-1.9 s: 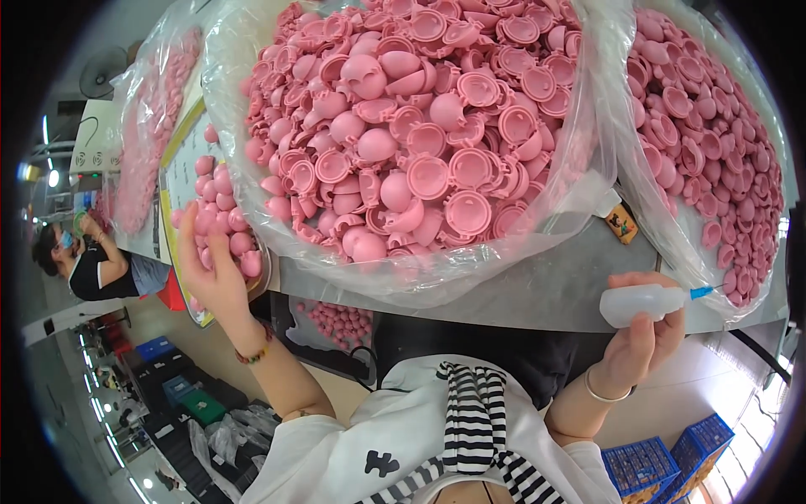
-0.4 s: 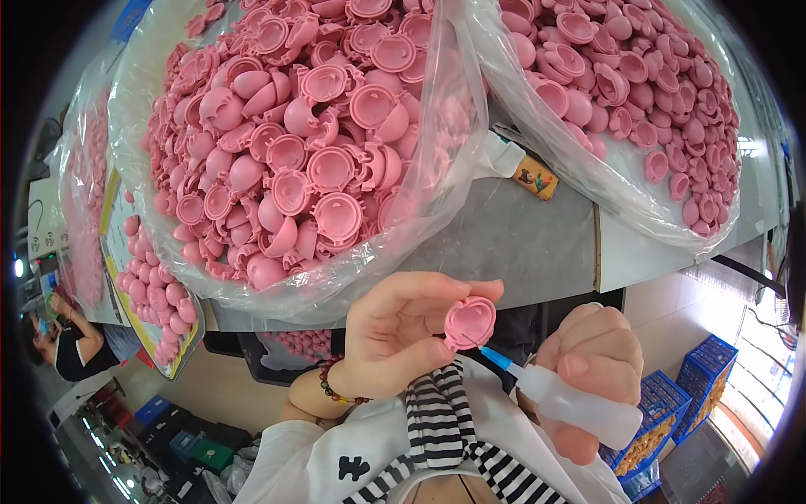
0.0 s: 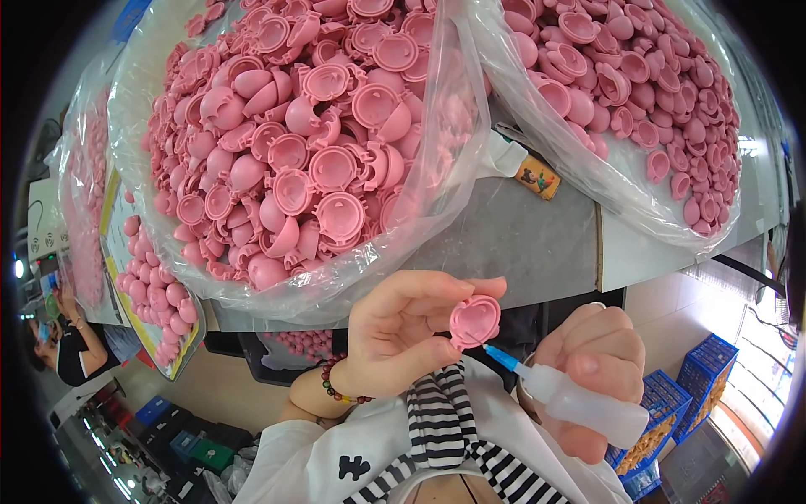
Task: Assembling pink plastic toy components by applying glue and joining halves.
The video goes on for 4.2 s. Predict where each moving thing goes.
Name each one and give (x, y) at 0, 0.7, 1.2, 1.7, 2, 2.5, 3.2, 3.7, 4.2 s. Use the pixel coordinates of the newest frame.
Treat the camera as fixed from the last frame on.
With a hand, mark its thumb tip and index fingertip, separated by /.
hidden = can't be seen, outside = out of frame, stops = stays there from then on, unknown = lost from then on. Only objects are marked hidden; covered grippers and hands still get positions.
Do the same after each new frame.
glue bottle with blue needle tip: (583, 406) (573, 377) (515, 204) stops
pink half shell with tabs: (475, 321) (460, 316) (465, 352) (473, 333) (474, 324) (467, 328) (498, 322) (481, 325) (460, 371)
pink domed half shell: (680, 186) (680, 186) (680, 186) (677, 189) (536, 255) (541, 254) (502, 326) (484, 326) (455, 381)
left hand: (450, 357)/(460, 286) (457, 346)/(450, 290) (441, 349)/(473, 314) (466, 382)/(462, 299) (446, 339)/(479, 273) (441, 345)/(469, 273) (482, 346)/(491, 295) (494, 359)/(497, 289) (459, 408)/(492, 360)
right hand: (568, 482)/(566, 357) (559, 465)/(564, 324) (509, 230)/(544, 179) (668, 186)/(680, 168) (531, 276)/(553, 235) (556, 283)/(563, 237) (495, 333)/(521, 300) (488, 336)/(506, 332) (552, 356)/(570, 334)

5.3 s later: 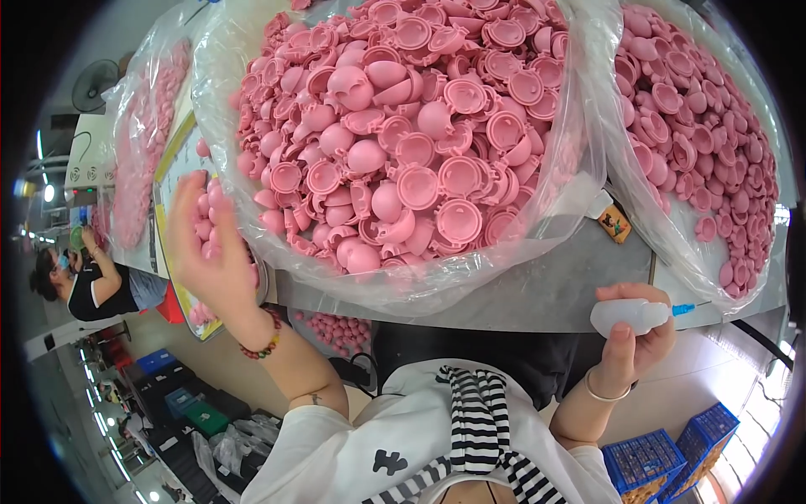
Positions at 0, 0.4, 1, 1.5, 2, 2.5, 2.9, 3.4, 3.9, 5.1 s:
glue bottle with blue needle tip: (632, 316) (649, 332) (606, 352) (620, 343) (657, 406) (637, 418) (643, 403) (646, 401) (646, 378) (603, 247)
pink half shell with tabs: hidden (281, 206) (552, 317) (550, 341) (562, 338) (559, 342) (555, 344) (548, 334) (545, 332) (529, 352)
left hand: (230, 201)/(209, 179) (259, 212)/(267, 198) (539, 368)/(554, 332) (542, 370)/(563, 307) (534, 365)/(560, 301) (539, 379)/(550, 312) (535, 382)/(548, 317) (542, 356)/(552, 312) (533, 360)/(545, 305) (504, 360)/(537, 306)
right hand: (618, 322)/(632, 287) (637, 360)/(638, 304) (618, 383)/(563, 330) (626, 374)/(598, 311) (620, 464)/(655, 375) (598, 492)/(626, 379) (610, 486)/(639, 361) (609, 476)/(640, 358) (620, 450)/(629, 332) (706, 242)/(716, 218)

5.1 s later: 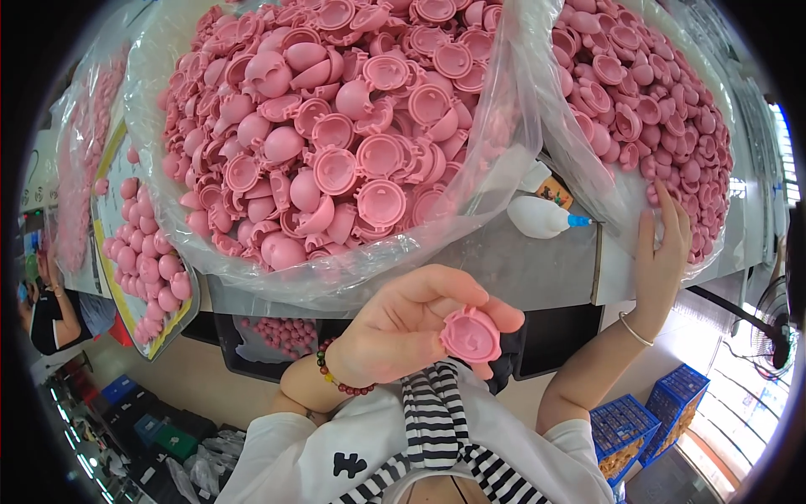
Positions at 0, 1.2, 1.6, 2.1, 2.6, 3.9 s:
glue bottle with blue needle tip: (542, 217) (542, 217) (542, 217) (542, 217) (542, 217) (555, 243)
pink half shell with tabs: (470, 336) (496, 300) (510, 320) (515, 331) (498, 325) (419, 380)
pink domed half shell: (655, 193) (572, 282) (527, 330) (531, 328) (516, 319) (422, 380)
left hand: (443, 347)/(472, 286) (459, 312)/(510, 253) (490, 357)/(508, 289) (493, 350)/(513, 299) (506, 362)/(515, 291) (413, 424)/(445, 360)
right hand: (655, 210)/(665, 186) (564, 298)/(589, 266) (513, 342)/(531, 325) (517, 339)/(538, 330) (500, 356)/(514, 347) (533, 248)/(553, 223)

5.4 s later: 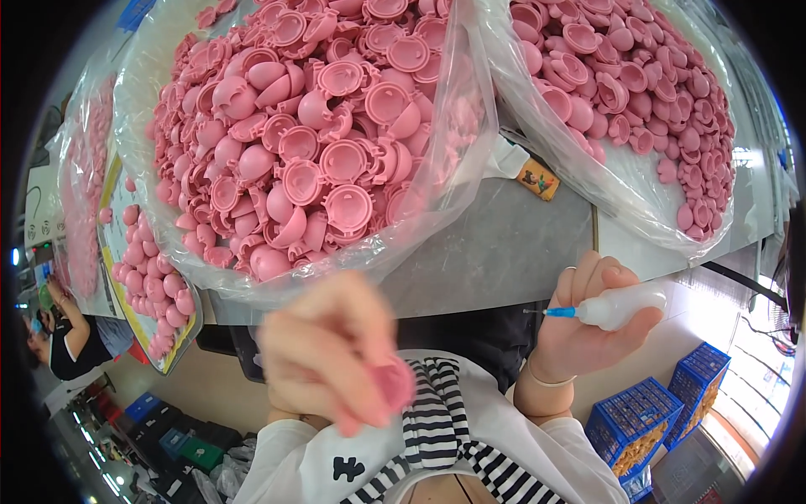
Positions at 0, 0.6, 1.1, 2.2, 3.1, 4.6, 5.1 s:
glue bottle with blue needle tip: (620, 307) (614, 346) (593, 353) (595, 356) (590, 360) (590, 357) (593, 365)
pink half shell with tabs: (390, 384) (486, 322) (497, 331) (490, 333) (477, 314) stops
left hand: (363, 438)/(381, 405) (482, 366)/(485, 295) (469, 366)/(498, 293) (478, 378)/(489, 303) (468, 351)/(470, 289) (464, 356)/(465, 271) (458, 344)/(469, 276)
right hand: (662, 322)/(609, 266) (660, 374)/(606, 316) (634, 399)/(576, 325) (623, 424)/(598, 315) (608, 423)/(585, 319) (604, 430)/(584, 319) (602, 432)/(587, 327)

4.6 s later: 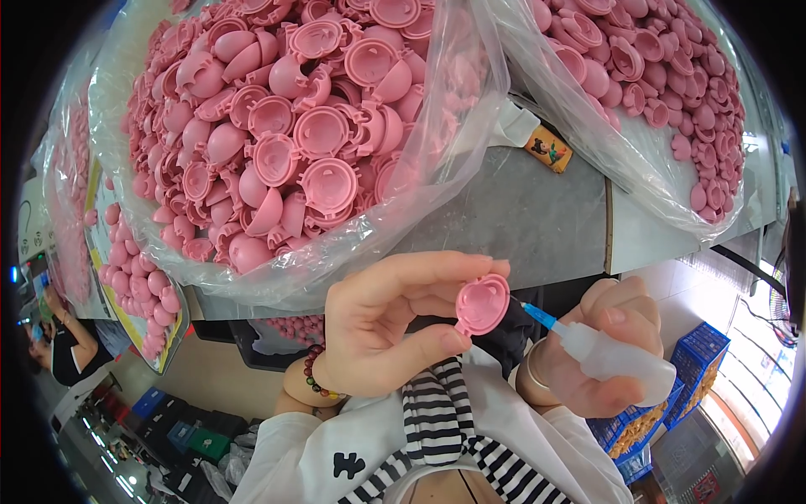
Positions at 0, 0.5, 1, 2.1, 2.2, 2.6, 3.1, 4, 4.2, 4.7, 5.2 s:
glue bottle with blue needle tip: (616, 362) (618, 370) (607, 370) (545, 172) stops
pink half shell with tabs: (482, 304) (485, 305) (479, 300) (487, 322) (489, 326) (498, 318) (508, 312) (510, 301) (508, 297) (489, 300) (480, 314)
pink domed half shell: (681, 147) (681, 147) (681, 147) (675, 152) (673, 156) (612, 328) (530, 310) (525, 297) (522, 292) (502, 299) (493, 314)
left hand: (471, 357)/(470, 256) (464, 342)/(475, 263) (463, 335)/(468, 266) (465, 354)/(488, 296) (467, 358)/(495, 295) (482, 365)/(498, 281) (492, 342)/(501, 279) (497, 321)/(510, 262) (497, 329)/(511, 258) (503, 348)/(499, 264) (500, 364)/(492, 285)
right hand: (623, 438)/(607, 313) (621, 440)/(609, 323) (604, 441)/(593, 323) (673, 163)/(683, 141) (671, 164)/(680, 142) (590, 331)/(630, 291) (507, 324)/(540, 281) (507, 309)/(537, 268) (507, 308)/(534, 270) (488, 315)/(522, 312) (480, 331)/(512, 329)

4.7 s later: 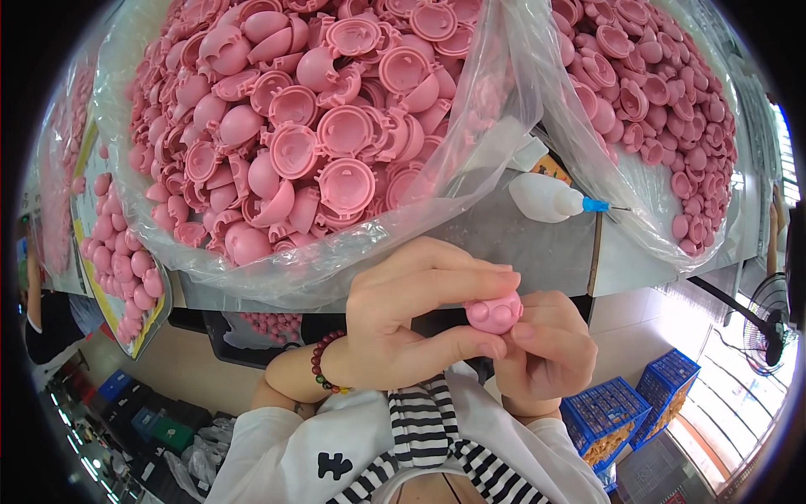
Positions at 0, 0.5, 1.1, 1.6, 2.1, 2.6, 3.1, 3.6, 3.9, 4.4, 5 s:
glue bottle with blue needle tip: (548, 198) (548, 198) (548, 198) (555, 194) (543, 227) (448, 339) (561, 373) (558, 286) stops
orange and green lighter: (549, 168) (549, 168) (549, 168) (549, 168) (549, 168) (549, 168) (632, 323) (586, 299) (584, 296) stops
pink half shell with tabs: (486, 312) (478, 326) (458, 325) (180, 327) hidden hidden hidden hidden hidden hidden hidden
pink domed half shell: (501, 312) (492, 327) (480, 331) (189, 322) hidden hidden hidden hidden hidden hidden hidden
left hand: (496, 358)/(500, 279) (493, 373)/(493, 299) (400, 349)/(495, 296) (164, 334)/(155, 288) (122, 282)/(103, 262) (443, 375)/(465, 306) (559, 383)/(575, 362) (555, 298)/(554, 282) (553, 299)/(553, 284) (549, 297)/(554, 281) (547, 296)/(552, 281)
right hand: (482, 327)/(518, 326) (473, 342)/(507, 341) (557, 302)/(579, 294) (533, 217)/(566, 186) (536, 242)/(565, 224) (529, 235)/(564, 205) (615, 332)/(617, 325) (581, 299)/(565, 303) (579, 294)/(562, 301) stops

